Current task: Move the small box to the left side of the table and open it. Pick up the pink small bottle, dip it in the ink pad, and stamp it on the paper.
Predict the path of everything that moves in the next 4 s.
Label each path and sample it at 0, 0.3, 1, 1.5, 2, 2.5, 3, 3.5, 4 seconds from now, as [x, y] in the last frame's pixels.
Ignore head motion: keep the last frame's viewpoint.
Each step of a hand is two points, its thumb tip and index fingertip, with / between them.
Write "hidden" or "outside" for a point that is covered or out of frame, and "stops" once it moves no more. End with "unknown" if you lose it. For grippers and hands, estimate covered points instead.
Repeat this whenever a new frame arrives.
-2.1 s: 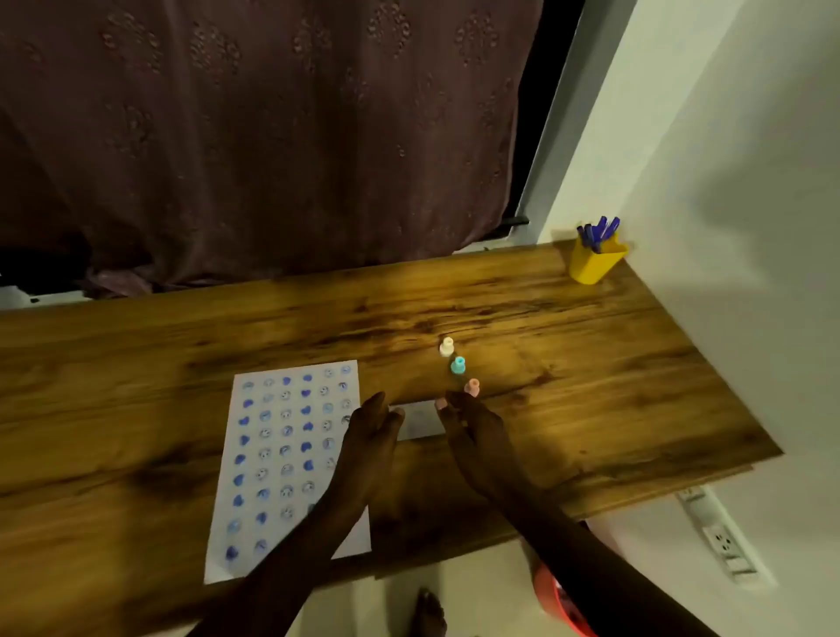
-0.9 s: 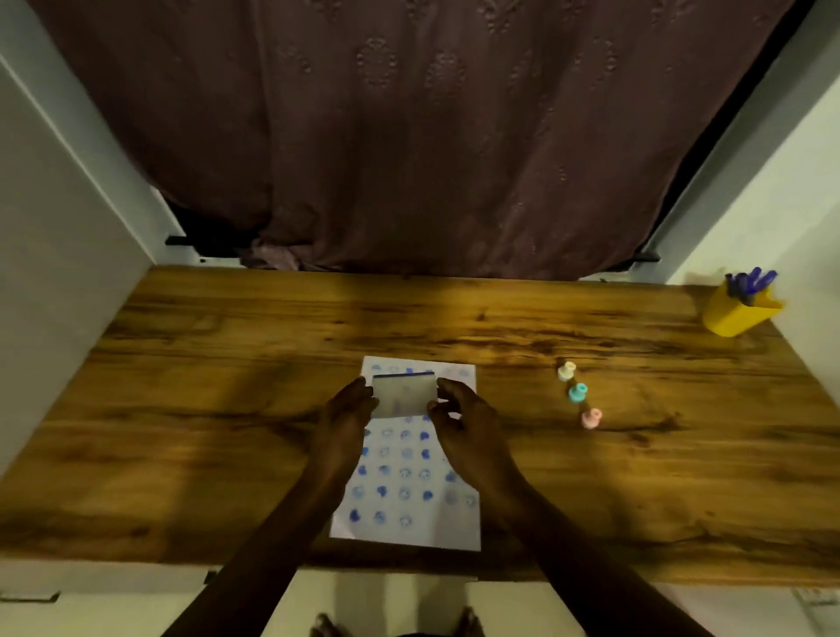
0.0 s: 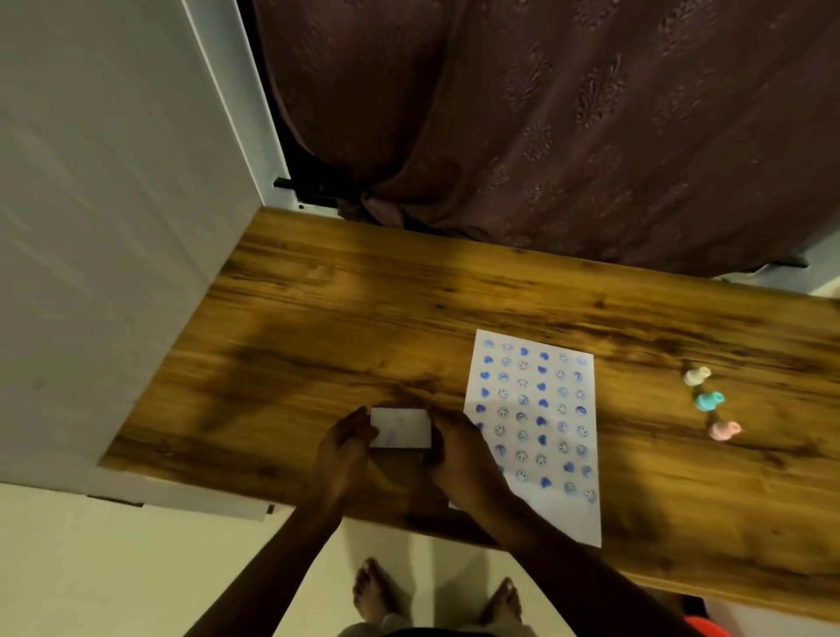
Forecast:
small pink bottle-shaped stamp: [723, 431] [723, 431] [723, 431] [723, 431] [723, 431] [723, 431] [725, 429] [727, 427] [674, 423]
left hand: [370, 436]/[368, 425] [374, 427]/[371, 418] [367, 433]/[357, 420] [367, 428]/[365, 416] [367, 427]/[366, 413] [455, 405]/[458, 388] [612, 425]/[612, 407] [657, 450]/[643, 427] [661, 433]/[660, 407]
right hand: [416, 443]/[428, 400] [426, 440]/[427, 401] [427, 398]/[420, 396] [431, 388]/[420, 373] [431, 391]/[426, 374] [517, 377]/[511, 362] [713, 428]/[716, 423] [729, 429]/[730, 434] [695, 412]/[684, 421]

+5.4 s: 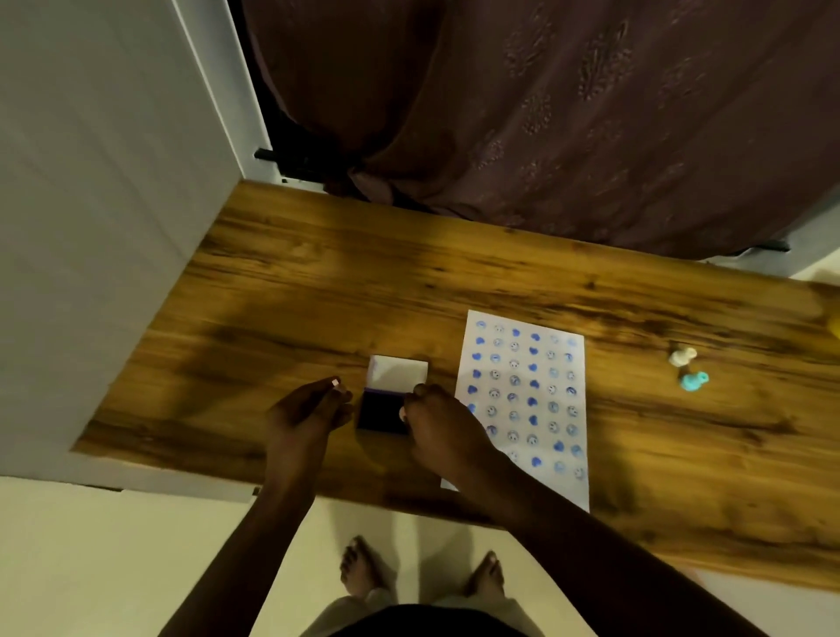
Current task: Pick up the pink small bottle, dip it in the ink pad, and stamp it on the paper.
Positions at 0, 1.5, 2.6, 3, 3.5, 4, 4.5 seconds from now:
small pink bottle-shaped stamp: [404, 414] [542, 484] [593, 463] [619, 466] [651, 471] [652, 410] [642, 401]
left hand: [339, 388]/[344, 382] [465, 421]/[465, 414] [570, 459]/[583, 441] [602, 464]/[623, 452] [638, 471]/[656, 456] [630, 439]/[627, 421] [605, 429]/[615, 422]
right hand: [408, 426]/[405, 404] [534, 487]/[538, 477] [601, 466]/[587, 462] [625, 473]/[611, 453] [669, 476]/[646, 462] [652, 410]/[654, 409] [644, 408]/[640, 396]

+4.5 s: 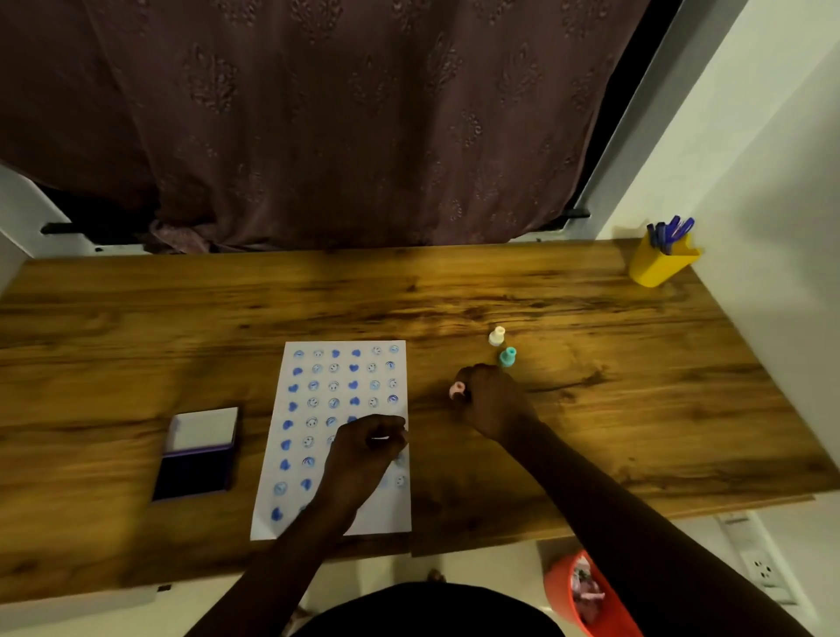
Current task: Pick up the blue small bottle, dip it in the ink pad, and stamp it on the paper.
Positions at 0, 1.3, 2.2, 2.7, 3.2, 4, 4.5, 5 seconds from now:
small blue bottle-shaped stamp: [507, 356] [489, 361] [316, 429] [198, 458] [171, 468] [171, 465] [323, 464] [387, 501]
left hand: [404, 430]/[408, 422] [390, 426]/[392, 411] [279, 445]/[277, 430] [101, 472]/[111, 468] [75, 486]/[89, 475] [103, 471]/[112, 460] [215, 468]/[204, 457] [278, 467]/[279, 452]
right hand: [457, 397]/[455, 385] [494, 353]/[496, 355] [319, 431]/[312, 419] [185, 460]/[201, 451] [158, 470]/[173, 446] [167, 469]/[180, 446] [304, 465]/[323, 477] [374, 508]/[383, 504]

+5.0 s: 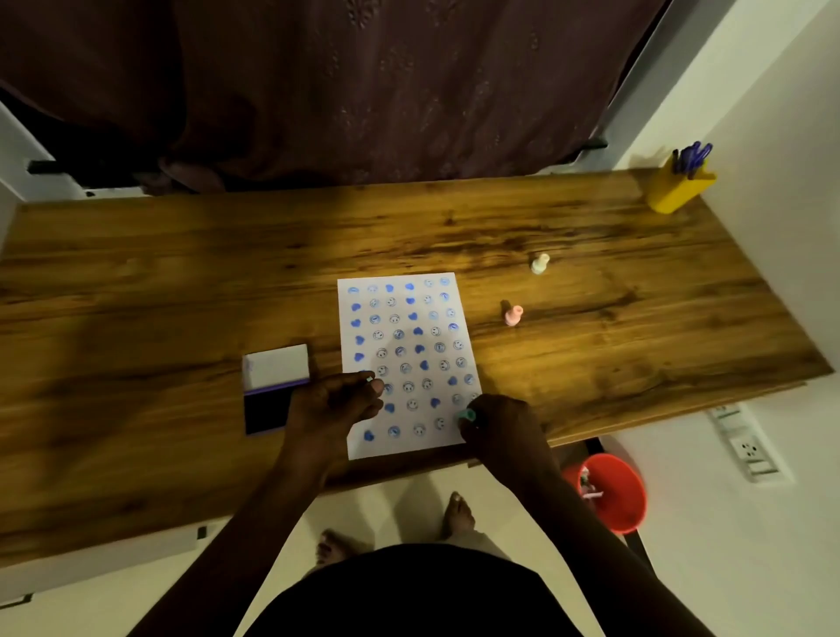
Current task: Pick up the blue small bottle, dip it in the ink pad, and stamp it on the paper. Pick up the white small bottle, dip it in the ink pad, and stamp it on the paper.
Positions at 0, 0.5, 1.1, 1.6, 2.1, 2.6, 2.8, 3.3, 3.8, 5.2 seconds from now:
small blue bottle-shaped stamp: [469, 415] [464, 417] [478, 396] [498, 370] [517, 359] [537, 322] [547, 311] [538, 311] stops
small white bottle-shaped stamp: [539, 264] [539, 264] [539, 264] [539, 264] [539, 264] [539, 264] [539, 264] [539, 264] [541, 262] [329, 366]
left hand: [379, 388]/[375, 376] [387, 383]/[376, 368] [410, 389]/[400, 367] [487, 386]/[486, 355] [515, 371]/[511, 349] [524, 352]/[515, 323] [497, 352]/[489, 332] [480, 344]/[480, 332] [449, 345]/[450, 330] [324, 382]/[322, 365]
right hand: [461, 421]/[465, 418] [459, 425]/[464, 426] [466, 400]/[480, 404] [509, 377]/[497, 367] [531, 362]/[517, 360] [546, 327]/[541, 315] [550, 314]/[549, 305] [539, 316]/[527, 305] [538, 260]/[551, 242] [334, 357]/[331, 359]

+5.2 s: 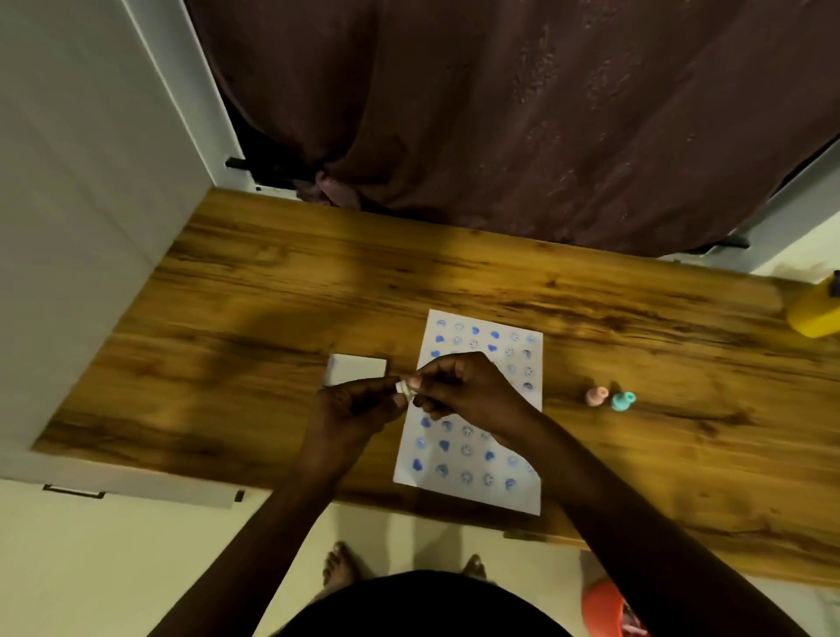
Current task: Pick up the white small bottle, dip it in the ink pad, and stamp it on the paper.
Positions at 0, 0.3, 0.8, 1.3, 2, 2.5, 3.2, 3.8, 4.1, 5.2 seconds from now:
small white bottle-shaped stamp: [406, 387] [371, 386] [369, 409] [370, 411] [533, 456] [536, 489] [536, 490] [566, 457] [575, 451] [669, 413]
left hand: [399, 401]/[401, 385] [326, 401]/[331, 389] [289, 402]/[293, 392] [311, 397]/[315, 385] [430, 433]/[429, 416] [455, 438]/[452, 420] [471, 439]/[468, 418] [538, 455]/[544, 441] [554, 450]/[569, 436] [595, 447]/[603, 435]
right hand: [415, 382]/[411, 382] [371, 394]/[366, 376] [362, 408]/[366, 399] [366, 412]/[371, 392] [526, 459]/[534, 458] [529, 492]/[532, 479] [528, 488]/[536, 476] [575, 465]/[570, 449] [580, 461]/[577, 442] [672, 407]/[673, 415]

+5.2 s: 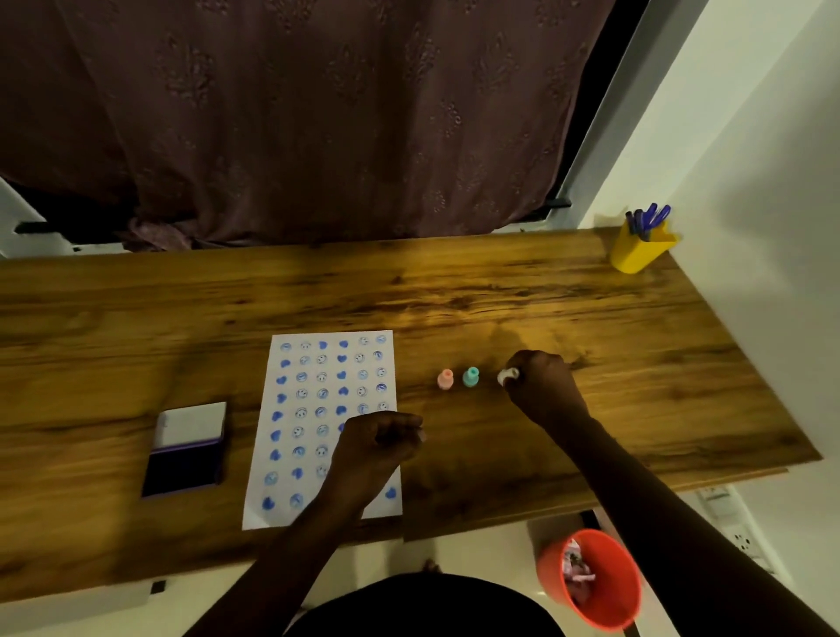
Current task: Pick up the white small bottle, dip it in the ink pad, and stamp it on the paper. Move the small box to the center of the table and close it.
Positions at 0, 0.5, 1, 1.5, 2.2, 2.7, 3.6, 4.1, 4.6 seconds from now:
small ink pad box with white lid: [185, 448] [185, 448] [185, 448] [185, 448] [184, 447] [178, 453] [182, 476] [182, 475] [268, 430]
left hand: [424, 433]/[426, 420] [416, 423]/[419, 411] [314, 418]/[312, 402] [155, 440]/[156, 428] [132, 457]/[157, 425] [130, 477]/[139, 441] [144, 511]/[141, 477] [148, 503]/[139, 474] [236, 456]/[231, 430]
right hand: [507, 371]/[511, 378] [498, 371]/[498, 358] [394, 375]/[394, 362] [231, 418]/[244, 398] [204, 434]/[213, 400] [182, 458]/[208, 423] [184, 512]/[205, 463] [201, 505]/[211, 449] [282, 451]/[302, 409]

